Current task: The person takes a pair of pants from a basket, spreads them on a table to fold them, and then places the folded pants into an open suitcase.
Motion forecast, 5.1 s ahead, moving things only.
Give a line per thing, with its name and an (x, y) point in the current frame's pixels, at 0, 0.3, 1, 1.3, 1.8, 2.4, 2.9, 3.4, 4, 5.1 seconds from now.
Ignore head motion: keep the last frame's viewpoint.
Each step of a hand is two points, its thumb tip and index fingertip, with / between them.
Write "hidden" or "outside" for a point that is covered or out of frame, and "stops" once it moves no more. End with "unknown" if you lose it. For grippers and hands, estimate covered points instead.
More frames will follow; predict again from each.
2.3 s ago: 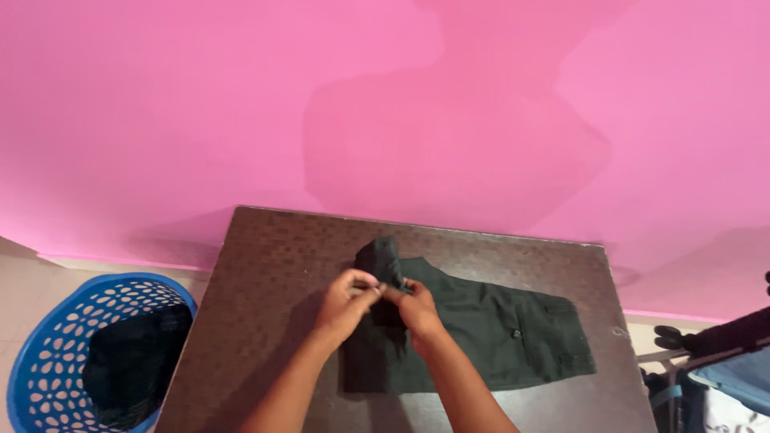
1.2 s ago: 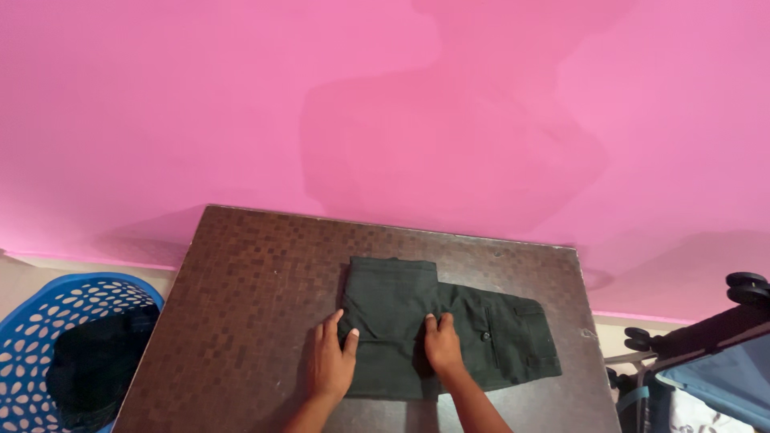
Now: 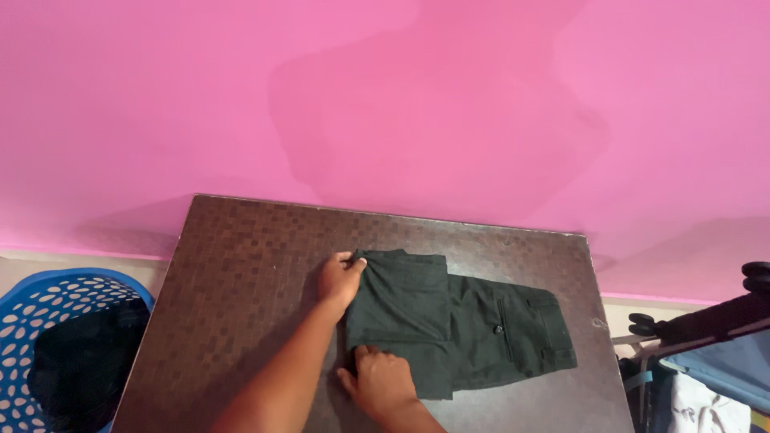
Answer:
dark green pants: (451, 327) (449, 330) (442, 330) (444, 330) (440, 330) (434, 328) (433, 326) (428, 319) (425, 316) (374, 314)
left hand: (363, 262)/(352, 257) (360, 255)/(355, 254) (363, 266)/(348, 262) (368, 264)/(354, 261) (362, 258)/(352, 250) (397, 310)/(388, 271) (414, 328)/(406, 285) (419, 339)/(411, 293) (420, 337)/(407, 292) (365, 300)/(367, 270)
right hand: (343, 372)/(363, 364) (347, 372)/(356, 351) (325, 349)/(346, 348) (336, 330)/(349, 330) (332, 350)/(336, 339) (383, 339)/(412, 305) (452, 325)/(477, 300) (510, 314)/(546, 312) (497, 298)/(502, 297) (375, 316)/(398, 282)

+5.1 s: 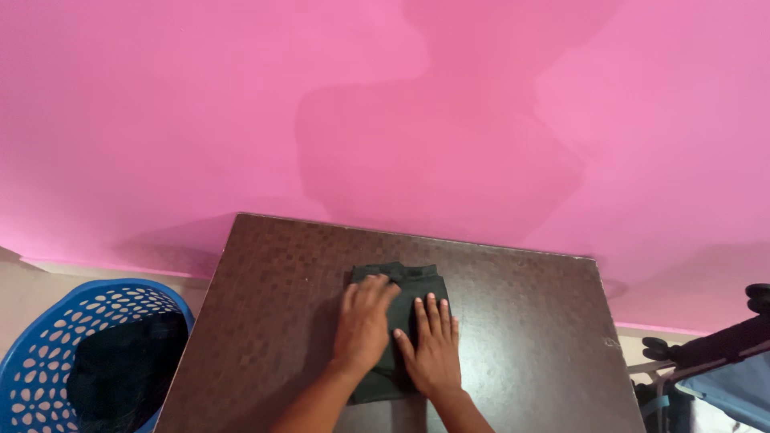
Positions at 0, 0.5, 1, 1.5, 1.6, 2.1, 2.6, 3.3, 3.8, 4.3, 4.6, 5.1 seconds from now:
dark green pants: (397, 330) (391, 331) (387, 331) (386, 332) (387, 330) (430, 308) (523, 216) (712, 188) outside outside outside outside
left hand: (388, 315)/(391, 285) (391, 331)/(376, 292) (385, 331)/(373, 292) (353, 319)/(338, 330) (355, 317)/(335, 324) (397, 302)/(390, 286) (482, 231)/(450, 188) (648, 203)/(598, 127) outside outside outside outside
right hand: (398, 331)/(421, 299) (393, 345)/(409, 308) (386, 345)/(403, 307) (426, 320)/(445, 310) (427, 316)/(438, 312) (480, 308)/(477, 296) (589, 233)/(590, 218) outside outside outside outside outside

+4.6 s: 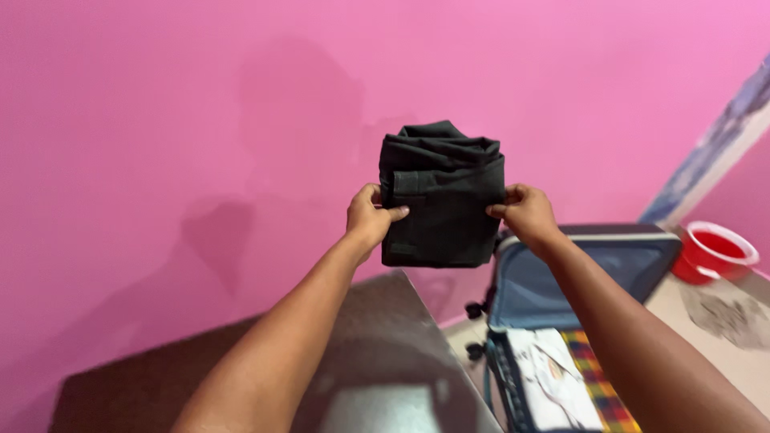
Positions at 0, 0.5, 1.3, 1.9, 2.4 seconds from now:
dark green pants: (442, 196) (511, 231) (606, 325) (607, 338) (598, 331)
left hand: (405, 209)/(391, 196) (482, 242)/(465, 232) (577, 320)/(565, 315) (595, 334)/(569, 323) (594, 340)/(595, 318)
right hand: (488, 209)/(495, 201) (556, 244)/(560, 234) (646, 325)/(651, 315) (634, 332)/(642, 328) (595, 339)/(623, 326)

